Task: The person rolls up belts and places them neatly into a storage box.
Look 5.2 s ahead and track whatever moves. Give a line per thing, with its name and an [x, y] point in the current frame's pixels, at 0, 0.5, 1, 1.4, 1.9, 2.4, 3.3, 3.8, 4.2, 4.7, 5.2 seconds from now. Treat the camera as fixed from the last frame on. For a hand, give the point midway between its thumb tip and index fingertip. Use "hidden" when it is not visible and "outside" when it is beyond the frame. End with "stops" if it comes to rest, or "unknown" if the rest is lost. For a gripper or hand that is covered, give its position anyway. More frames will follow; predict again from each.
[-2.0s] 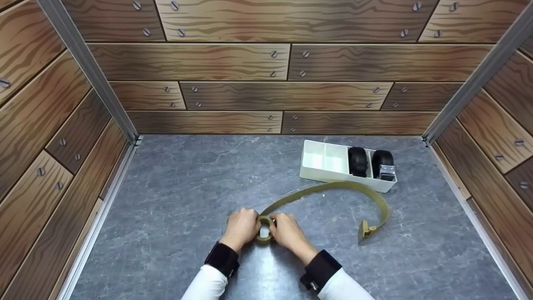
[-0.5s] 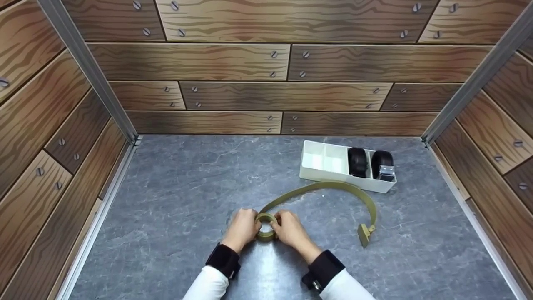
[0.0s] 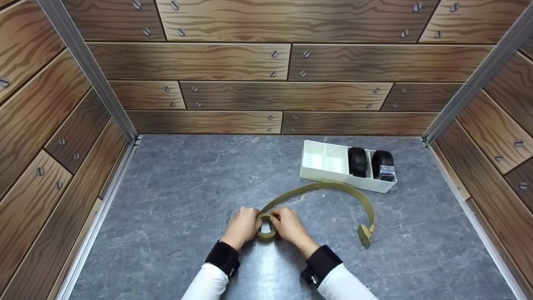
olive green canvas belt: [306, 189] [305, 189] [303, 190] [302, 191] [296, 194] [296, 202] [295, 197] [294, 198] [292, 205] [289, 205] [287, 201]
right hand: [276, 218] [278, 222] [278, 219] [277, 221] [306, 201] [325, 200] [277, 220] [276, 222] [277, 225] [277, 221] [279, 222]

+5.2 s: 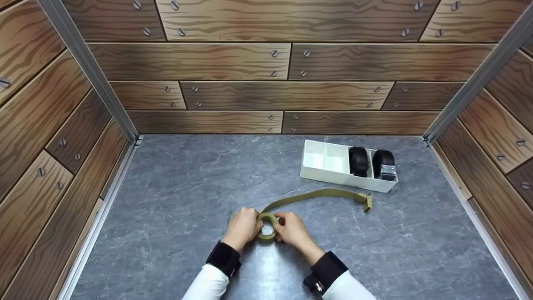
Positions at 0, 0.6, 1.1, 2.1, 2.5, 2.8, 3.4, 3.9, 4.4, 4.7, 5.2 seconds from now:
olive green canvas belt: [287, 201] [285, 203] [285, 205] [284, 206] [282, 205] [280, 205] [279, 206] [277, 209] [274, 209] [273, 212] [272, 216]

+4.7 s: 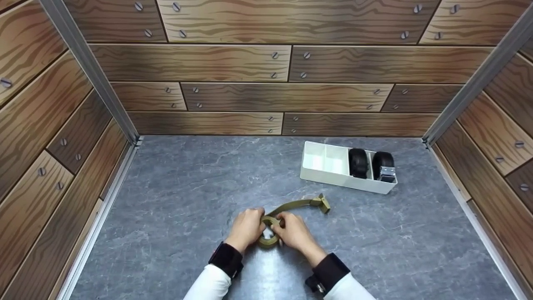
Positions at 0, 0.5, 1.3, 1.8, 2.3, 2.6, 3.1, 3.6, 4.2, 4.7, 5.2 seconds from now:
olive green canvas belt: [273, 213] [272, 217] [272, 218] [273, 219] [273, 221] [273, 221] [274, 224] [274, 224] [274, 227] [275, 228] [276, 233]

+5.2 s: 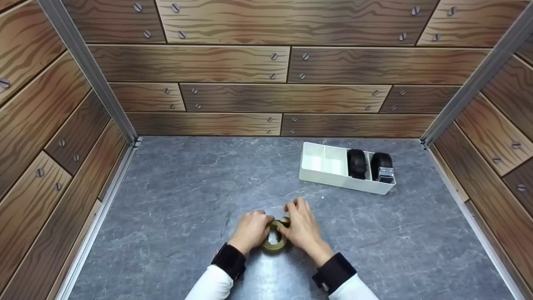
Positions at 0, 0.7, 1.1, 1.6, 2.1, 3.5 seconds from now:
olive green canvas belt: [275, 234] [279, 231] [282, 233] [287, 227] [312, 189] [328, 162]
left hand: [277, 226] [285, 215] [291, 218] [292, 214] [298, 206] [296, 211]
right hand: [288, 221] [290, 223] [294, 225] [298, 220] [324, 183] [336, 165]

